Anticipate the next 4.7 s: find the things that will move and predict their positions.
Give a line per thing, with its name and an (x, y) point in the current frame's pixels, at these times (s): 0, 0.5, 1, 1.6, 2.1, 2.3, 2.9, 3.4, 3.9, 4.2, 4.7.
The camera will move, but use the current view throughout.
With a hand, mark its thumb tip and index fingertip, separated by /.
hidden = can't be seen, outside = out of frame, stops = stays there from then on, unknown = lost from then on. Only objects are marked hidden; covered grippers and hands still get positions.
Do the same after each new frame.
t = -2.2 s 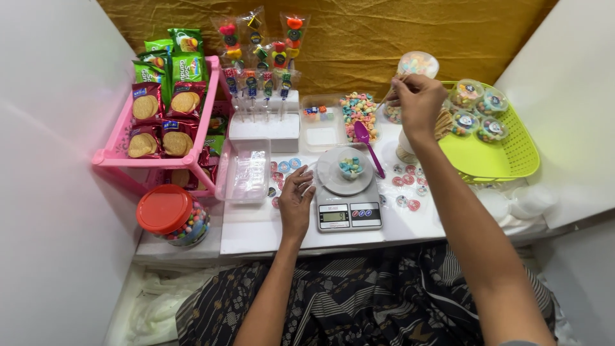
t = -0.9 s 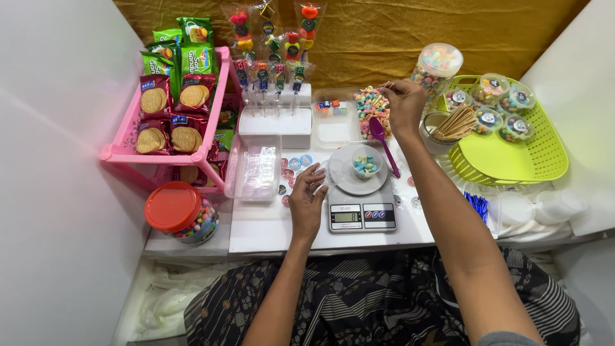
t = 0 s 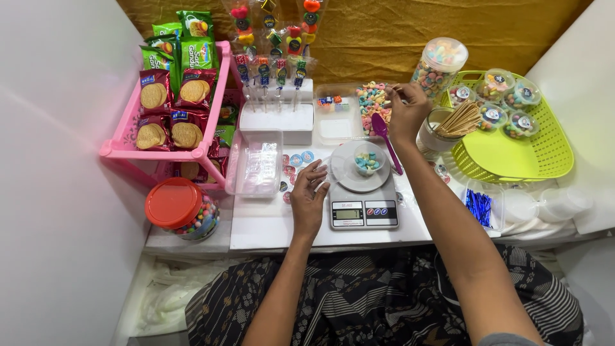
pair of wooden chopsticks: (393, 90) (386, 98) (391, 98) (397, 96) (390, 100) (391, 100) (422, 146) (422, 126) (403, 89) (401, 95) (405, 106)
right hand: (386, 87)/(388, 88) (381, 99)/(378, 96) (386, 98)/(380, 94) (393, 94)/(388, 89) (385, 102)/(379, 96) (387, 100)/(382, 96) (412, 142)/(407, 136) (415, 121)/(407, 122) (405, 86)/(400, 83) (390, 91)/(390, 96) (401, 100)/(397, 98)

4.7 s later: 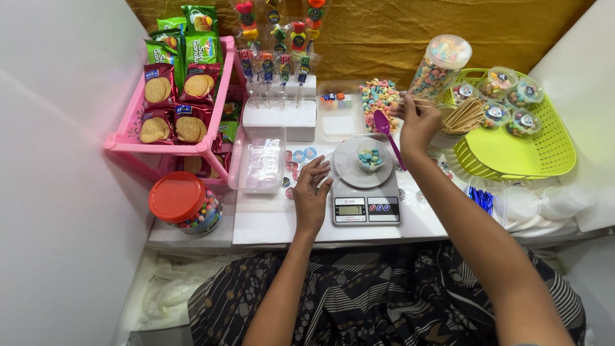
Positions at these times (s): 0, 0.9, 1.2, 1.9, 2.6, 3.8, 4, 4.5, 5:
pair of wooden chopsticks: (410, 103) (410, 89) (402, 80) (393, 78) (405, 77) (393, 69) (392, 71) (397, 73) (412, 79)
right hand: (407, 96)/(403, 94) (407, 85)/(404, 88) (395, 77)/(391, 74) (387, 80)/(383, 77) (397, 76)/(395, 80) (388, 71)/(387, 68) (386, 73)/(386, 73) (389, 73)/(391, 78) (407, 72)/(401, 74)

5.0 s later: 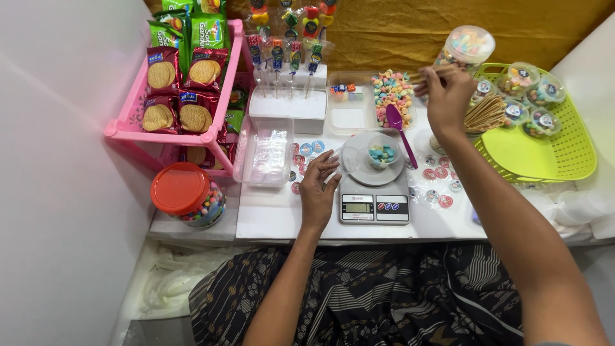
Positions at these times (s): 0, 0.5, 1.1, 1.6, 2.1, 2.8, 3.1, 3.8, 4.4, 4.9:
pair of wooden chopsticks: (430, 76) (420, 140) (428, 78) (419, 73) (417, 78) (412, 81) (413, 87) (413, 81) (404, 81) (412, 82)
right hand: (425, 68)/(418, 71) (426, 134)/(416, 134) (421, 75)/(417, 76) (408, 68)/(404, 81) (403, 75)/(402, 83) (398, 82)/(399, 85) (406, 89)/(402, 85) (405, 77)/(403, 78) (396, 80)/(397, 82) (407, 79)/(403, 81)

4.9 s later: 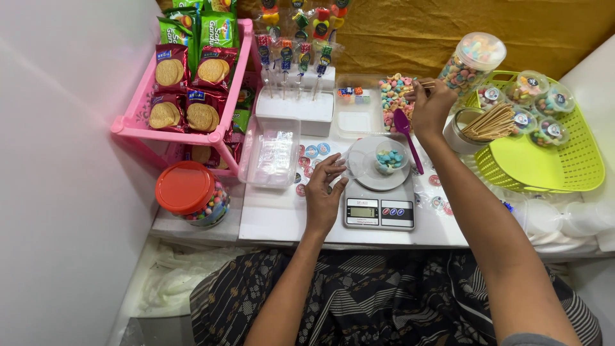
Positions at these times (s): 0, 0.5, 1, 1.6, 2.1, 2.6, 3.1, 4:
pair of wooden chopsticks: (421, 85) (444, 109) (427, 157) (446, 121) (410, 83) (407, 84) (427, 87) (436, 94)
right hand: (416, 81)/(412, 83) (435, 98)/(433, 103) (429, 154)/(423, 153) (434, 112)/(434, 116) (400, 86)/(401, 87) (399, 88)/(398, 90) (414, 87)/(412, 88) (421, 92)/(421, 93)

